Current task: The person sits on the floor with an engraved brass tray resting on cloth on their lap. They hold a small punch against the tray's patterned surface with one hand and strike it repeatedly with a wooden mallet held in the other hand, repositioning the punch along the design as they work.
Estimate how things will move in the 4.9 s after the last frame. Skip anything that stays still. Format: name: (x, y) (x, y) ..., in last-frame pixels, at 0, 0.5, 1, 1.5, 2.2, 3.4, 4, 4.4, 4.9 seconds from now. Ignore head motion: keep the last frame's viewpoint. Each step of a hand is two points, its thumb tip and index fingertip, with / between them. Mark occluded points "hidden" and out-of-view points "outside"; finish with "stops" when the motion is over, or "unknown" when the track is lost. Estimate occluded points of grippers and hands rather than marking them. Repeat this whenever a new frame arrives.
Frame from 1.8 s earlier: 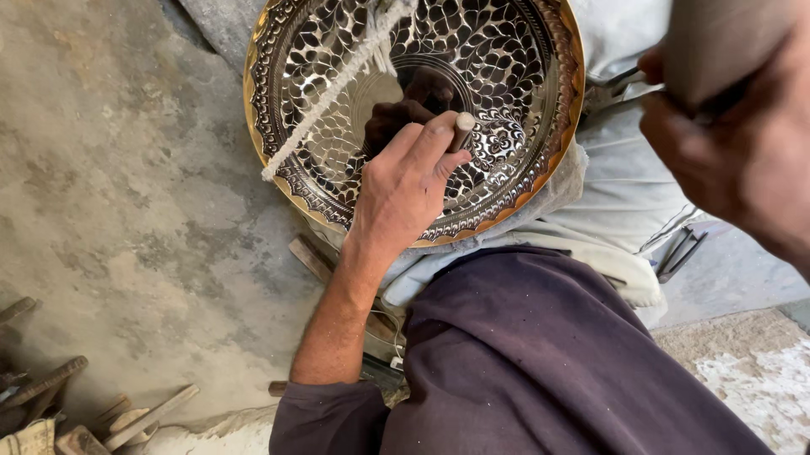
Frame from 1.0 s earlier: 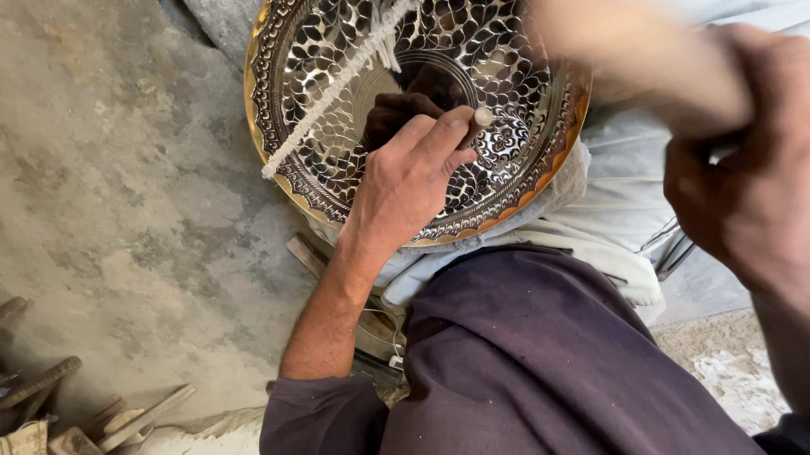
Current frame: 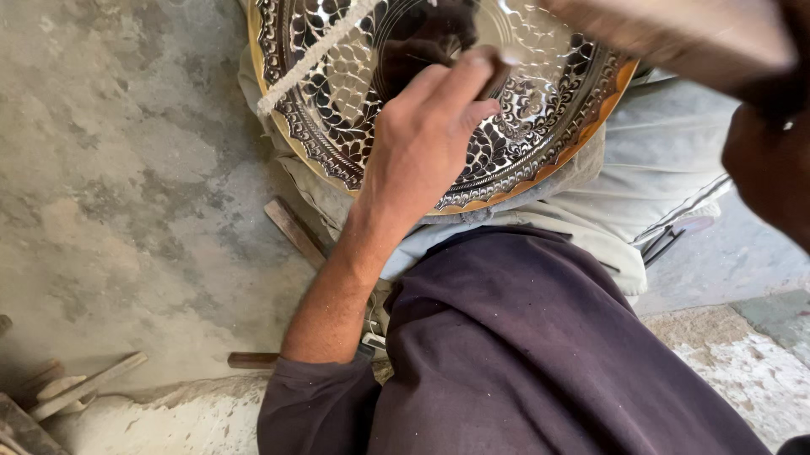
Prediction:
wooden mallet stick: (709, 38) (657, 35) (650, 41) (687, 44) (774, 77) (713, 66) (613, 35) outside (607, 41)
small metal punch: (499, 73) (470, 90) (476, 91) (482, 90) (485, 94) (511, 80) (436, 110) (433, 112) (434, 119)
left hand: (503, 99)/(500, 51) (485, 113)/(475, 67) (487, 118)/(485, 66) (488, 120)/(485, 66) (485, 122)/(486, 76) (492, 114)/(507, 61) (460, 126)/(439, 98) (460, 127)/(436, 117) (458, 128)/(436, 115)
right hand: (722, 90)/(738, 52) (707, 86)/(720, 62) (715, 90)/(718, 72) (708, 96)/(725, 56) (706, 107)/(731, 37) (723, 131)/(724, 90) (704, 26)/outside (661, 38)/outside (669, 41)/outside

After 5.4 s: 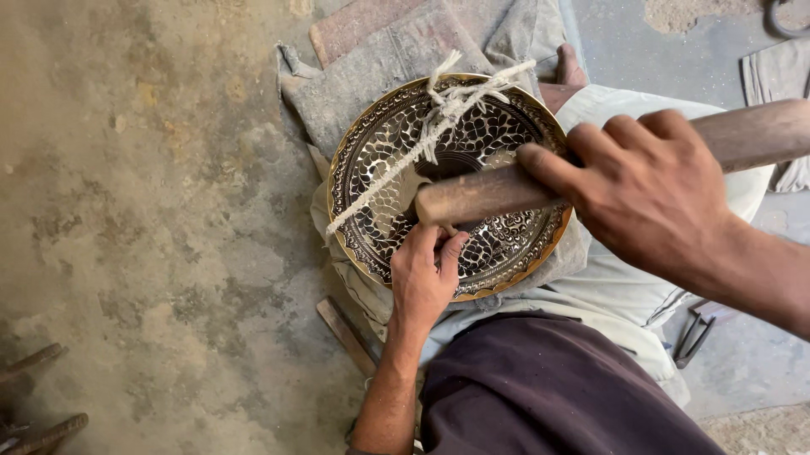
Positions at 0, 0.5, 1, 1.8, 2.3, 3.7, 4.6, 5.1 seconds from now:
wooden mallet stick: (595, 168) (576, 179) (585, 185) (588, 166) (574, 166) (540, 171) (561, 183) (571, 185)
small metal punch: (449, 230) (448, 225) (450, 224) (465, 218) (439, 232) (445, 232) (448, 227) (466, 217)
left hand: (466, 234)/(450, 227) (465, 233)/(450, 225) (467, 234)/(452, 218) (473, 234)/(464, 205) (457, 238)/(439, 223) (461, 242)/(446, 230) (463, 239)/(448, 217) (475, 235)/(463, 201)
right hand: (575, 178)/(533, 146) (589, 181)/(547, 146) (600, 186)/(559, 154) (636, 165)/(605, 141) (619, 157)/(589, 137) (575, 182)/(533, 139) (601, 193)/(575, 161) (620, 206)/(594, 164)

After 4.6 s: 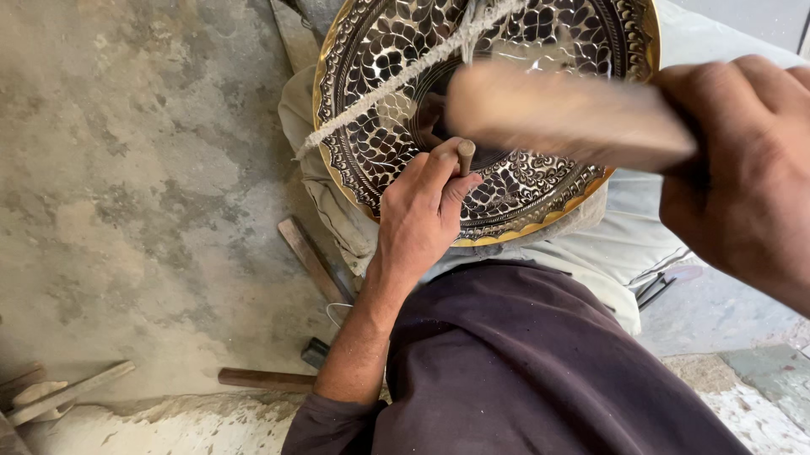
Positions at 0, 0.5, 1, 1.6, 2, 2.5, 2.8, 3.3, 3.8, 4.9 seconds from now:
wooden mallet stick: (626, 124) (633, 128) (640, 107) (516, 135) (504, 143) (527, 137) (522, 128) (529, 128) (559, 136) (561, 125)
small metal punch: (464, 159) (487, 149) (429, 181) (441, 191) (442, 190) (443, 188) (444, 190) (447, 188) (443, 181) (444, 172)
left hand: (479, 176)/(467, 146) (492, 172)/(490, 128) (462, 190)/(440, 190) (464, 188)/(439, 187) (464, 190)/(440, 186) (466, 187)/(446, 181) (468, 188)/(445, 189) (468, 187)/(446, 186) (470, 185)/(448, 177) (467, 177)/(444, 182)
right hand: (674, 144)/(660, 96) (685, 164)/(679, 104) (711, 122)/(698, 99) (575, 131)/(542, 80) (565, 138)/(533, 88) (582, 122)/(563, 84) (572, 130)/(547, 77) (591, 118)/(550, 75) (635, 119)/(585, 82) (650, 132)/(604, 91)

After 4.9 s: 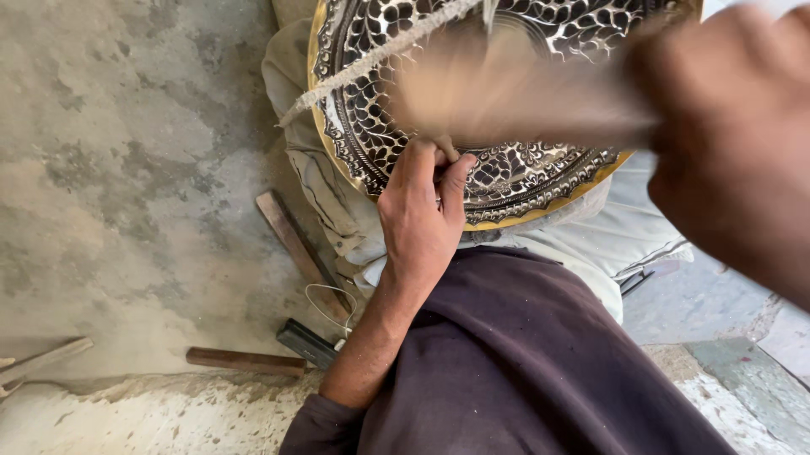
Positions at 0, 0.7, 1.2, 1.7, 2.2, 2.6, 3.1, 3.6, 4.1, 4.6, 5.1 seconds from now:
wooden mallet stick: (582, 104) (484, 77) (516, 131) (487, 121) (516, 109) (517, 115) (549, 125) (586, 106) (549, 109) (753, 142) (671, 219)
small metal punch: (447, 149) (426, 180) (443, 185) (443, 180) (442, 177) (447, 179) (444, 177) (421, 171) (436, 176) (426, 172) (302, 232)
left hand: (471, 156)/(446, 160) (469, 174)/(438, 177) (466, 181)/(440, 176) (471, 175)/(443, 179) (474, 175)/(449, 178) (474, 175)/(445, 168) (472, 175)/(447, 161) (462, 172)/(436, 162) (465, 169)/(440, 171) (459, 174)/(432, 159) (326, 229)/(302, 216)
right hand: (679, 117)/(637, 67) (601, 109)/(566, 40) (577, 95)/(551, 52) (575, 119)/(534, 57) (563, 78)/(528, 33) (568, 94)/(549, 52) (628, 109)/(606, 70) (674, 107)/(638, 61) (576, 83)/(535, 34) (556, 157)/(591, 128) (626, 264)/(657, 248)

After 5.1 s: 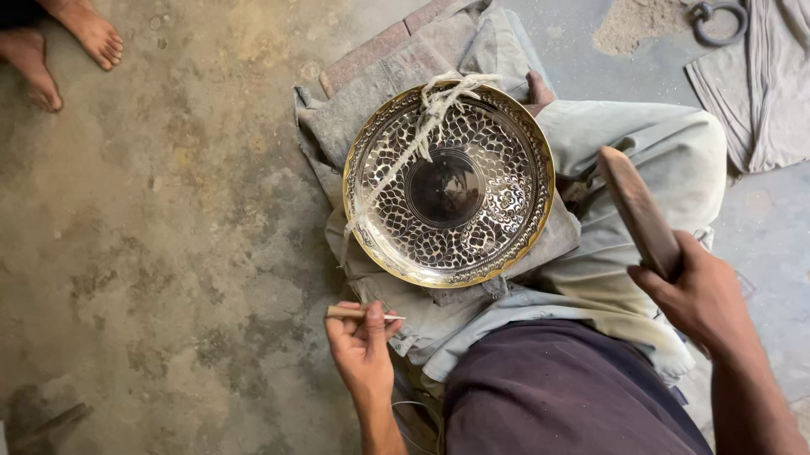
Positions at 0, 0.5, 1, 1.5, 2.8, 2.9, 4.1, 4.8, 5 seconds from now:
wooden mallet stick: (645, 225) (621, 210) (599, 176) (578, 159) (581, 179) (577, 173) (594, 180) (533, 143) (548, 175)
small metal punch: (361, 313) (459, 226) (463, 219) (465, 216) (472, 218) (472, 218) (477, 217) (452, 218) (462, 218)
left hand: (376, 306)/(360, 303) (476, 239)/(465, 217) (481, 235)/(466, 224) (482, 232)/(465, 221) (483, 240)/(468, 216) (483, 240)/(468, 217) (484, 236)/(474, 211) (470, 229)/(452, 224) (476, 231)/(460, 216)
right hand: (633, 272)/(656, 253) (636, 253)/(639, 184) (613, 189)/(572, 157) (603, 185)/(579, 133) (609, 203)/(580, 155) (608, 199)/(593, 155) (616, 211)/(613, 163) (577, 160)/(538, 117) (603, 175)/(554, 143)

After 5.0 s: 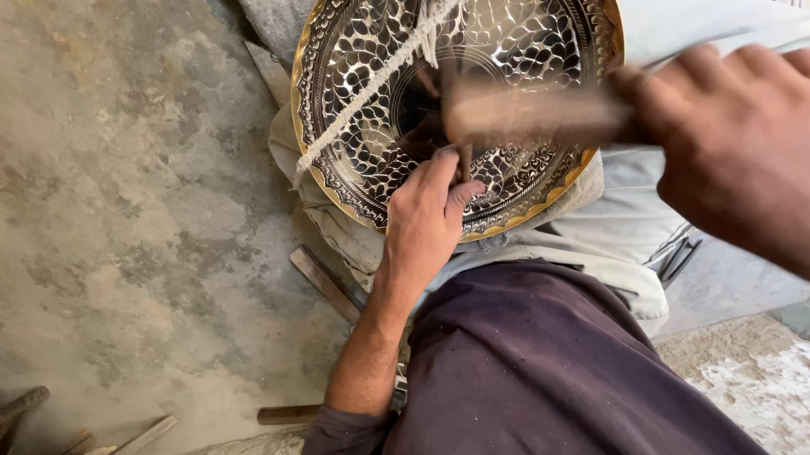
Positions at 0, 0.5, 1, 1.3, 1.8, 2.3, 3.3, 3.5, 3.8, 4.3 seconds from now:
wooden mallet stick: (601, 116) (631, 87) (658, 60) (607, 103) (625, 57) (602, 107) (627, 111) (635, 86) (665, 114) (633, 131)
small metal punch: (464, 162) (462, 161) (462, 159) (461, 160) (463, 160) (467, 161) (449, 161) (451, 159) (478, 156) (493, 156)
left hand: (482, 182)/(463, 158) (480, 182)/(461, 147) (480, 180)/(463, 152) (477, 181)/(463, 149) (478, 185)/(463, 155) (478, 184)/(467, 145) (472, 175)/(454, 153) (471, 173)/(451, 154) (485, 177)/(477, 140) (486, 183)/(490, 146)
right hand: (682, 131)/(626, 68) (697, 95)/(642, 37) (652, 110)/(618, 36) (664, 113)/(610, 52) (662, 111)/(630, 62) (665, 108)/(632, 47) (678, 144)/(647, 93) (677, 148)/(654, 100) (678, 163)/(686, 114) (650, 156)/(654, 105)

